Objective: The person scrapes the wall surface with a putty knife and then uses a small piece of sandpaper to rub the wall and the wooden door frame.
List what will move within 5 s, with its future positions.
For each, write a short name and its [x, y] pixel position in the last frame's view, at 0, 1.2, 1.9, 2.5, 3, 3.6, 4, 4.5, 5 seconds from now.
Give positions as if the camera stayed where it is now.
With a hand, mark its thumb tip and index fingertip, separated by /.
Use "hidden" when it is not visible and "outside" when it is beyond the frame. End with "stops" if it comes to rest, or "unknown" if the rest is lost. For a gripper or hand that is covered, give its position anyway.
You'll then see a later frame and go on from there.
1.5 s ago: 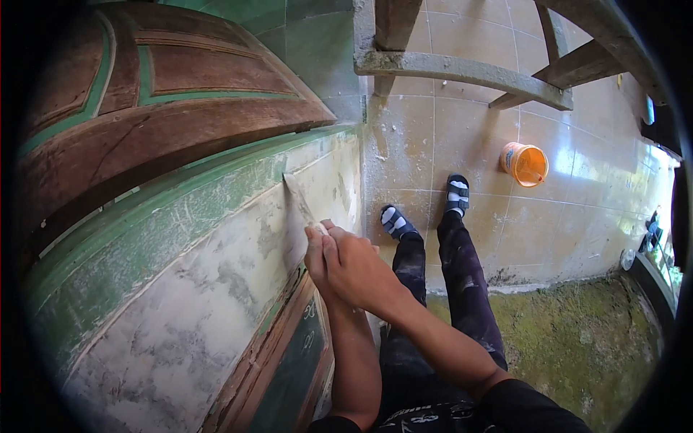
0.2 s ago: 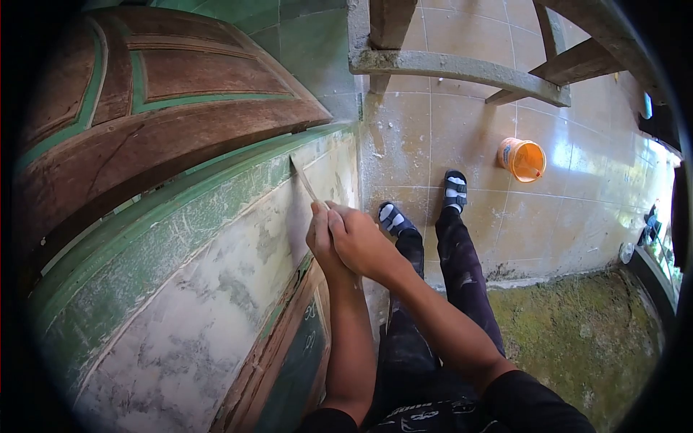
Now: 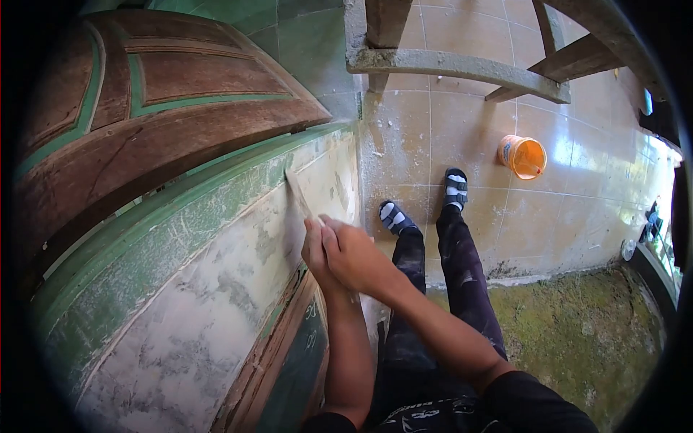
plaster-coated metal putty knife: [306, 209] [310, 187] [300, 207] [289, 235] [282, 223] [322, 232] [342, 201] [329, 170] [314, 159]
left hand: [310, 220]/[333, 221] [310, 200]/[333, 202] [299, 224]/[330, 223] [287, 250]/[317, 238] [281, 251]/[319, 241] [325, 241]/[354, 217] [343, 207]/[358, 190] [325, 179]/[334, 162] [309, 168]/[322, 149]
right hand: [326, 224]/[323, 219] [328, 205]/[326, 213] [315, 231]/[321, 219] [310, 257]/[312, 240] [306, 261]/[309, 245] [364, 278]/[370, 236] [378, 225]/[365, 196] [365, 178]/[350, 161] [343, 159]/[330, 147]

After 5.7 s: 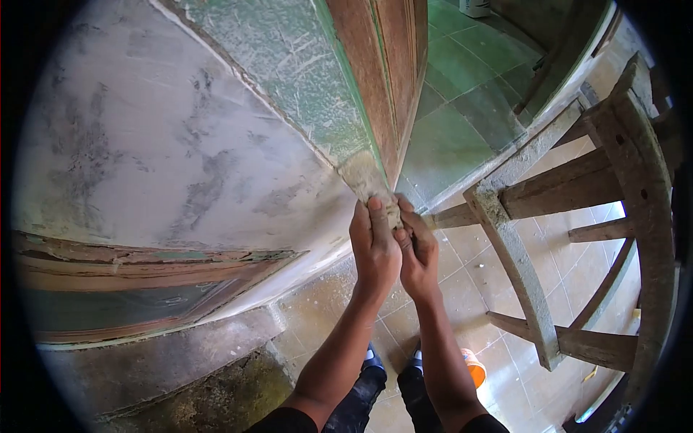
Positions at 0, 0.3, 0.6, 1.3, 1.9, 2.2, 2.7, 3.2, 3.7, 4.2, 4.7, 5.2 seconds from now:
plaster-coated metal putty knife: [378, 195] [375, 198] [370, 194] [341, 154] [359, 154] [342, 158] [308, 78] outside hidden hidden hidden hidden
left hand: [373, 198]/[392, 203] [371, 197]/[393, 204] [367, 194]/[388, 203] [332, 152]/[379, 159] [346, 141]/[392, 161] [322, 145]/[370, 162] [263, 48]/[353, 81] unknown
right hand: [395, 229]/[391, 209] [396, 231]/[394, 210] [389, 234]/[388, 210] [377, 216]/[374, 180] [387, 212]/[385, 176] [374, 216]/[372, 175] [363, 175]/[360, 118] [284, 60]/[302, 18] unknown

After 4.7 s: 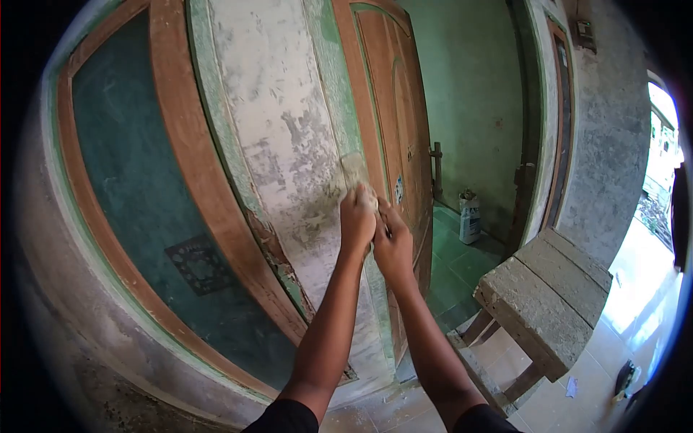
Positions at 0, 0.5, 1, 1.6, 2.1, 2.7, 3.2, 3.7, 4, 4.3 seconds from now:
plaster-coated metal putty knife: [360, 182] [347, 74] [406, 356] [383, 399] [381, 379] [381, 369] [379, 371] [382, 379] [392, 373] [391, 372]
left hand: [360, 183]/[372, 196] [347, 71]/[362, 87] [418, 346]/[410, 350] [384, 402]/[385, 407] [379, 382]/[380, 377] [376, 385]/[375, 376] [372, 378]/[374, 371] [382, 384]/[384, 380] [392, 375]/[395, 376] [392, 373]/[393, 374]
right hand: [377, 217]/[381, 199] [363, 110]/[366, 102] [411, 351]/[407, 353] [381, 408]/[379, 408] [379, 386]/[385, 379] [379, 380]/[383, 372] [378, 381]/[381, 374] [378, 391]/[386, 384] [388, 386]/[396, 377] [389, 384]/[396, 375]

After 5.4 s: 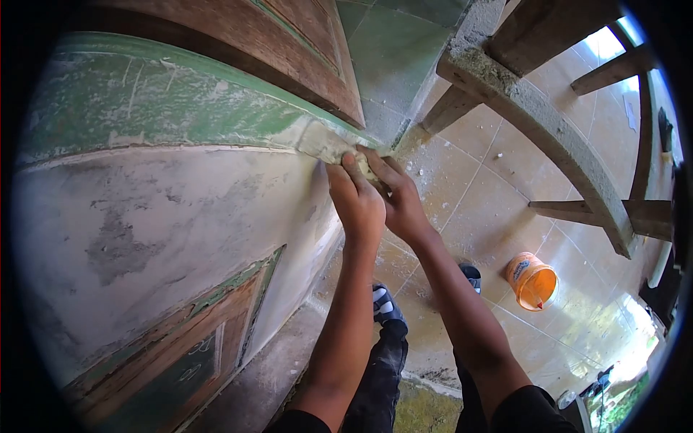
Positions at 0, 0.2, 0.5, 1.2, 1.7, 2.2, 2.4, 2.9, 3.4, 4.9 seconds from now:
plaster-coated metal putty knife: [344, 154] [346, 151] [329, 150] [297, 199] [315, 170] [287, 225] [293, 197] [278, 226] [301, 192] [318, 189]
left hand: [347, 151]/[351, 159] [348, 151]/[352, 155] [339, 149]/[348, 157] [292, 213]/[317, 225] [302, 200]/[319, 192] [278, 256]/[294, 232] [275, 244]/[291, 224] [266, 261]/[294, 242] [289, 229]/[301, 207] [308, 225]/[317, 211]
right hand: [365, 186]/[360, 146] [368, 186]/[363, 145] [364, 190]/[358, 143] [307, 273]/[309, 220] [317, 244]/[322, 196] [298, 291]/[301, 232] [299, 279]/[299, 218] [296, 302]/[291, 234] [314, 263]/[315, 214] [323, 250]/[327, 206]

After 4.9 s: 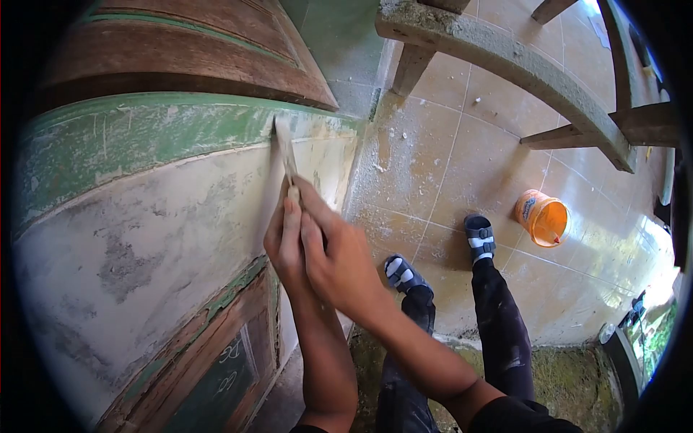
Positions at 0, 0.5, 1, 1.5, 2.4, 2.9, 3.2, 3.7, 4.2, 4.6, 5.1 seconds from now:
plaster-coated metal putty knife: [290, 173] [273, 200] [280, 165] [285, 190] [301, 174] [300, 190] [306, 188] [315, 163] [314, 178] [315, 179] [327, 154]
left hand: [290, 209]/[298, 194] [282, 228]/[295, 217] [281, 219]/[294, 199] [297, 216]/[293, 198] [307, 209]/[300, 188] [301, 211]/[304, 193] [305, 208]/[313, 192] [315, 199]/[321, 183] [313, 200]/[323, 185] [312, 198]/[321, 185] [322, 180]/[334, 173]
right hand: [308, 227]/[302, 186] [297, 247]/[288, 199] [298, 225]/[292, 180] [303, 232]/[299, 192] [320, 225]/[313, 188] [317, 229]/[312, 189] [322, 221]/[317, 186] [331, 204]/[324, 173] [331, 208]/[324, 179] [330, 207]/[325, 178] [341, 191]/[335, 168]

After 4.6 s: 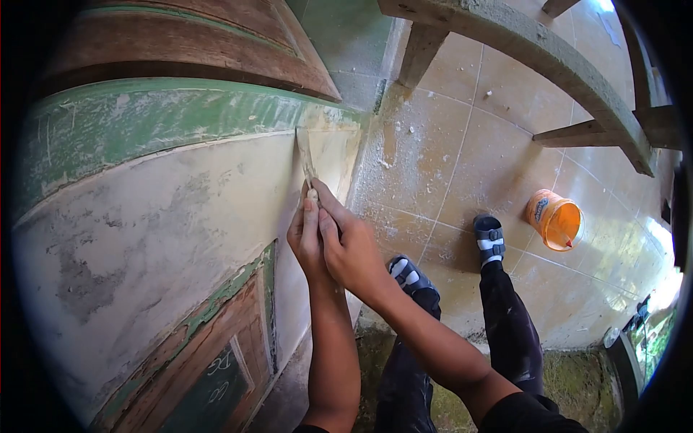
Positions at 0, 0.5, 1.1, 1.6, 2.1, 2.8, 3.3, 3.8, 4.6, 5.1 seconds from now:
plaster-coated metal putty knife: [310, 176] [325, 148] [325, 157] [331, 166] [327, 159] [320, 151] [310, 175] [299, 166] [296, 142] [297, 179]
left hand: [307, 198]/[318, 183] [318, 177]/[333, 170] [327, 185]/[336, 174] [330, 187]/[335, 172] [327, 177]/[331, 166] [322, 184]/[322, 170] [309, 202]/[316, 183] [310, 196]/[304, 175] [301, 188]/[300, 171] [312, 231]/[313, 207]
right hand: [326, 209]/[321, 175] [340, 190]/[333, 163] [344, 194]/[337, 170] [349, 197]/[341, 174] [343, 186]/[337, 159] [336, 187]/[330, 159] [331, 212]/[322, 177] [319, 210]/[313, 174] [313, 199]/[307, 158] [318, 218]/[313, 176]

